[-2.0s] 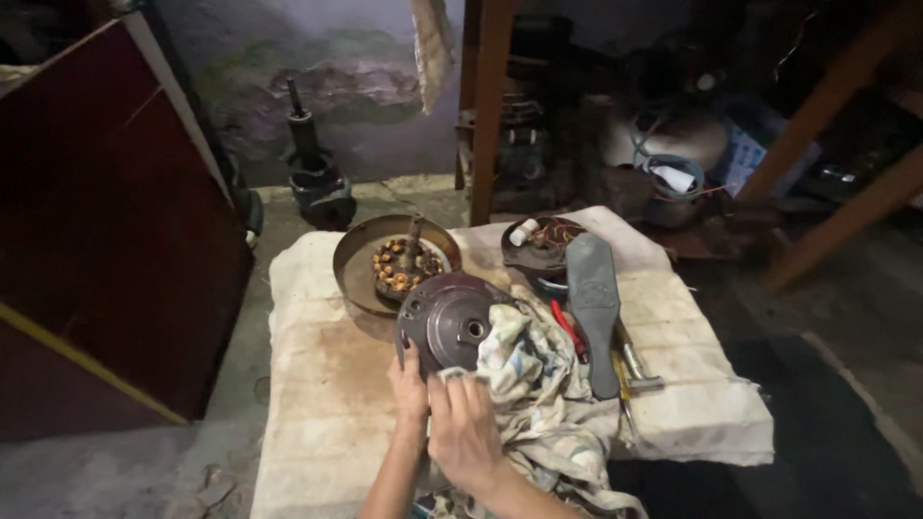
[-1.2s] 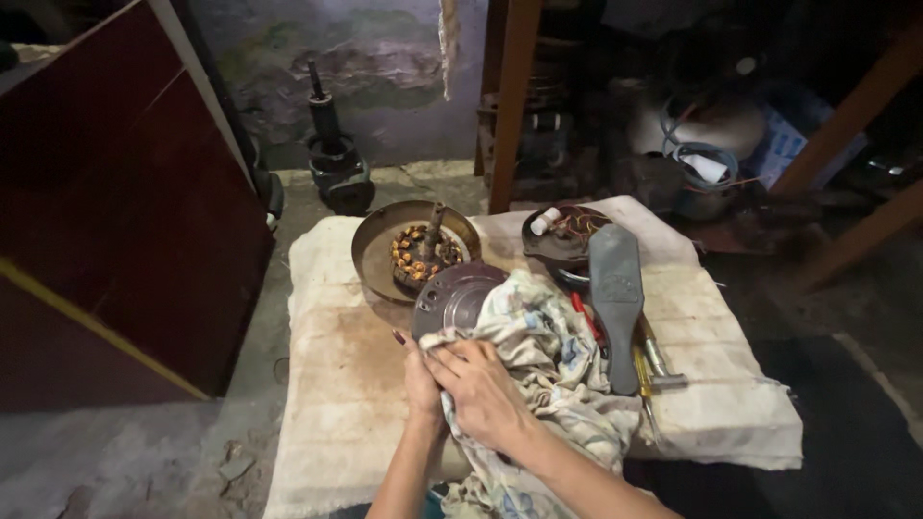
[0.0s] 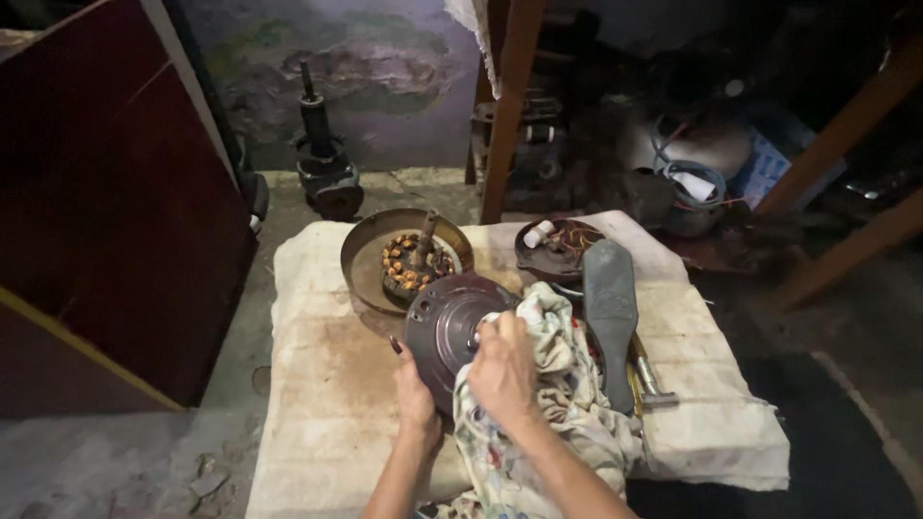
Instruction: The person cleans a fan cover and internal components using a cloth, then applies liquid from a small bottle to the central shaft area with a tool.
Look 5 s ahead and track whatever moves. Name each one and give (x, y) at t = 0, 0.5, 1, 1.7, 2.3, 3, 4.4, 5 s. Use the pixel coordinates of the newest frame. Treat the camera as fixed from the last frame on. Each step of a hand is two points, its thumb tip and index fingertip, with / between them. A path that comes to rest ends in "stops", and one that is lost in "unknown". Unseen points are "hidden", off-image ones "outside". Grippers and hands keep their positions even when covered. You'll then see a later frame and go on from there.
white floral cleaning cloth: (551, 411) (527, 425) (546, 411) (555, 422) (538, 435) (533, 399) (541, 399) (536, 413)
right hand: (486, 349)/(482, 333) (489, 333)/(483, 325) (487, 331)/(491, 326) (524, 303)/(518, 289) (500, 350)/(490, 342) (553, 332)/(544, 310) (499, 326)/(498, 325) (492, 376)/(474, 325)

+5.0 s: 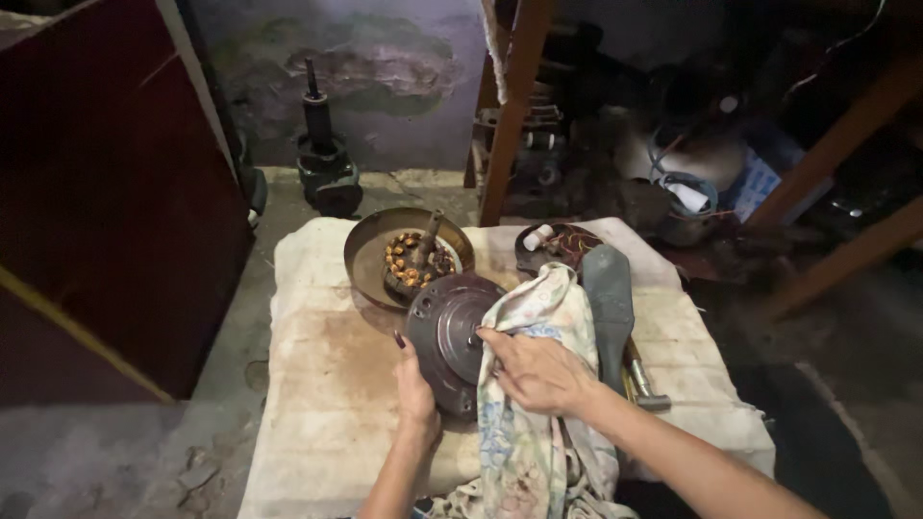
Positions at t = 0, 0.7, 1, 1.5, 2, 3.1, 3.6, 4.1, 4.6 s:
round metal fan motor cover: (459, 340) (459, 346) (460, 346) (456, 342) (456, 341) (461, 345) (459, 344) (460, 345) (460, 360)
white floral cleaning cloth: (541, 411) (546, 413) (549, 398) (560, 386) (557, 383) (542, 412) (539, 420) (548, 390) (552, 355)
right hand: (498, 374)/(483, 324) (482, 376)/(491, 340) (490, 332)/(494, 319) (500, 336)/(498, 322) (500, 330)/(501, 318) (516, 345)/(501, 332) (513, 362)/(495, 343) (528, 421)/(515, 378) (462, 303)/(463, 283)

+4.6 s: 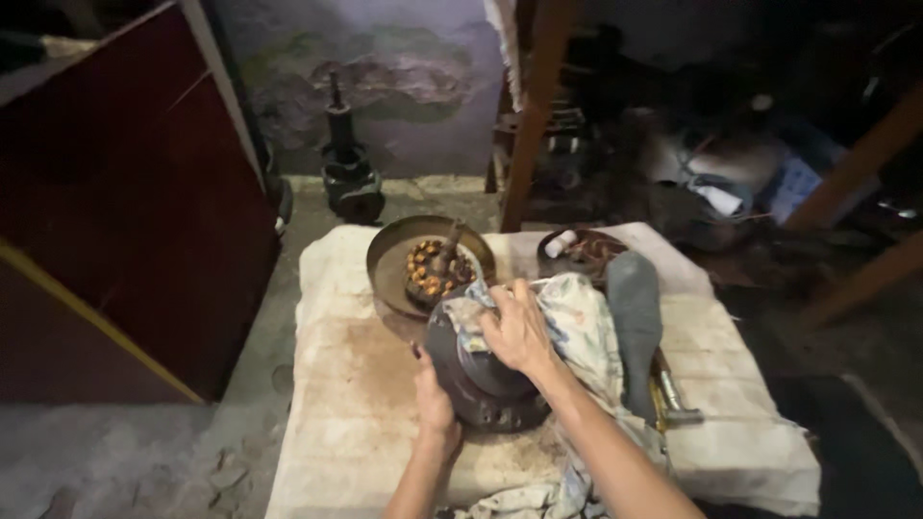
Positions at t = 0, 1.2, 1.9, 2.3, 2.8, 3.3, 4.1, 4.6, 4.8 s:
round metal fan motor cover: (483, 365) (482, 332) (495, 357) (492, 347) (491, 347) (533, 344) (572, 352) (569, 362) (568, 366)
white floral cleaning cloth: (577, 360) (573, 379) (602, 423) (605, 440) (605, 416) (630, 397) (633, 369) (653, 376) (642, 365)
left hand: (420, 353)/(445, 339) (414, 356)/(462, 346) (428, 349)/(455, 340) (427, 344)/(459, 334) (443, 349)/(461, 341) (521, 332)/(530, 313) (576, 380)/(567, 340) (563, 399)/(542, 364) (566, 398)/(559, 355)
right hand: (484, 307)/(485, 287) (462, 412)/(450, 385) (542, 332)/(537, 318) (525, 424)/(529, 412) (527, 405)/(521, 392) (566, 340)/(570, 316) (569, 274)/(563, 268) (565, 304)/(568, 301) (581, 274)/(578, 272)

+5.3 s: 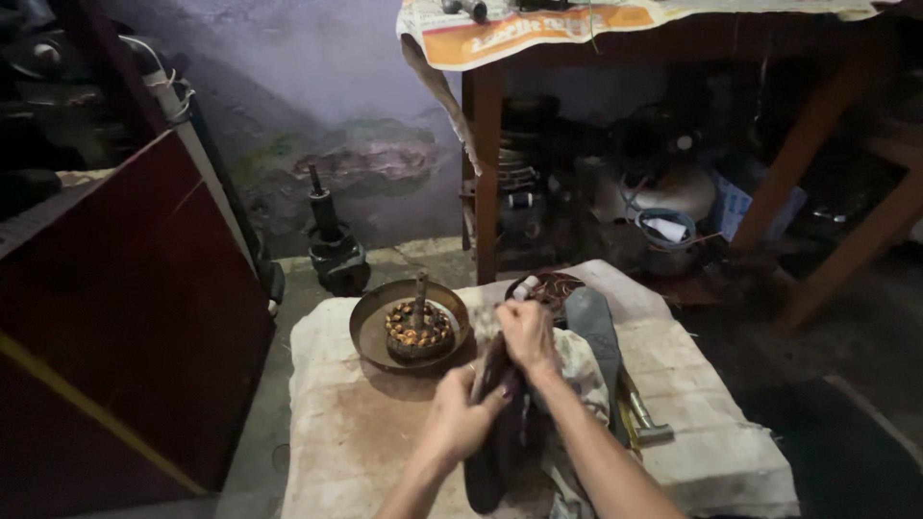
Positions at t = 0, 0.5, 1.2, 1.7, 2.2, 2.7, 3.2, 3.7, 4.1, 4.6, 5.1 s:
round metal fan motor cover: (498, 418) (482, 422) (462, 398) (448, 411) (518, 397) (498, 418) (500, 428) (480, 408) (470, 401) (460, 398) (462, 392)
white floral cleaning cloth: (580, 396) (562, 389) (567, 412) (568, 431) (603, 488) (595, 498) (595, 502) (593, 488) (585, 439) (553, 432) (553, 434)
left hand: (507, 392)/(494, 370) (492, 395)/(470, 340) (465, 396)/(461, 364) (440, 412)/(428, 372) (523, 462)/(548, 412) (512, 491)/(533, 444) (446, 447)/(423, 456) (419, 420)/(414, 412) (404, 403)/(410, 395) stops
right hand: (501, 301)/(505, 313) (488, 317)/(481, 316) (522, 355)/(520, 359) (500, 378)/(492, 357) (518, 467)/(532, 466) outside outside/(517, 503) (518, 506)/(526, 495) (620, 417)/(632, 387) (459, 385)/(468, 357) (452, 425)/(433, 417)

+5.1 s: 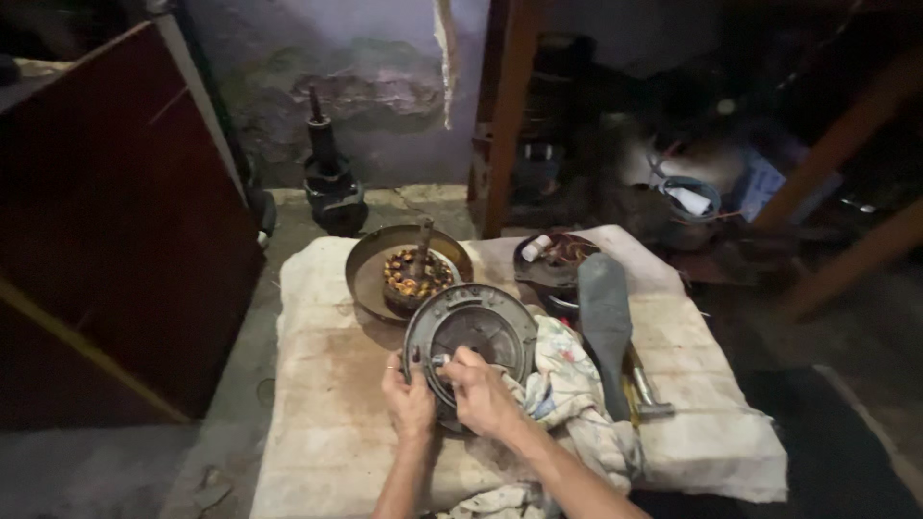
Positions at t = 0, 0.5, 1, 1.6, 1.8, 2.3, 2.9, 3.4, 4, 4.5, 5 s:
white floral cleaning cloth: (565, 404) (566, 426) (564, 406) (561, 395) (566, 400) (560, 413) (561, 419) (576, 421) (572, 434) (571, 419) (564, 444)
left hand: (417, 356)/(418, 351) (417, 359)/(420, 357) (416, 360)/(419, 355) (418, 358)/(421, 358) (426, 363)/(419, 361) (422, 364)/(414, 365) (435, 364)/(414, 362) (440, 366)/(417, 361) (435, 364)/(419, 362) (416, 357)/(424, 367) (411, 360)/(426, 364)
right hand: (460, 385)/(440, 374) (512, 382)/(489, 377) (483, 350)/(470, 335) (486, 331)/(477, 319) (469, 338)/(466, 328) (497, 352)/(491, 344) (492, 354)/(490, 346) (484, 400)/(489, 401) (504, 383)/(506, 388) (469, 371)/(459, 357) (515, 407)/(486, 401)

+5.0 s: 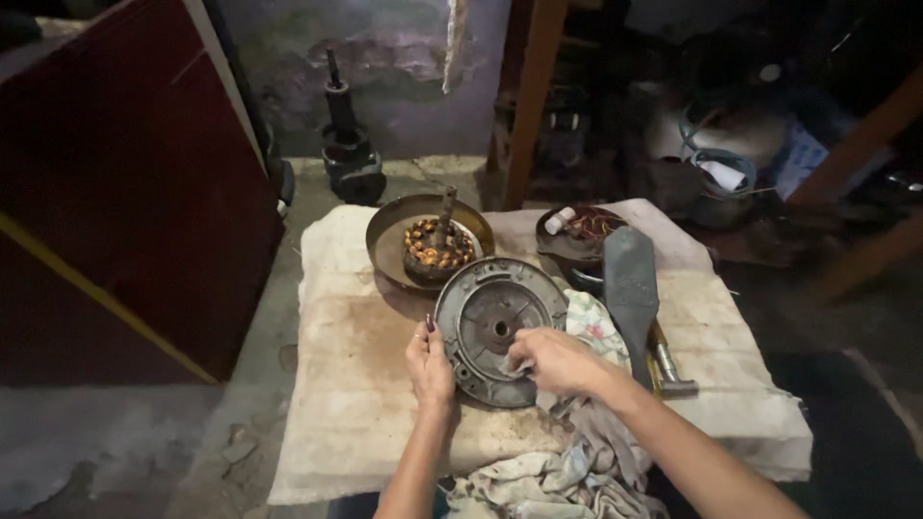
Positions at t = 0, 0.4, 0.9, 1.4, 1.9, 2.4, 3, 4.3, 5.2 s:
white floral cleaning cloth: (588, 411) (591, 398) (598, 409) (603, 402) (604, 395) (598, 388) (592, 373) (603, 385) (593, 390)
left hand: (434, 326)/(448, 330) (430, 325)/(449, 323) (436, 330)/(448, 327) (435, 330)/(441, 333) (431, 332)/(438, 343) (437, 335)/(435, 339) (436, 337)/(434, 339) (461, 331)/(435, 331) (465, 335)/(436, 326)
right hand: (538, 374)/(510, 368) (480, 418)/(470, 393) (532, 415)/(525, 393) (545, 406)/(535, 394) (553, 321)/(552, 311) (543, 316)/(555, 307) (524, 294)/(510, 262) (628, 335)/(614, 320) (659, 340)/(661, 321)

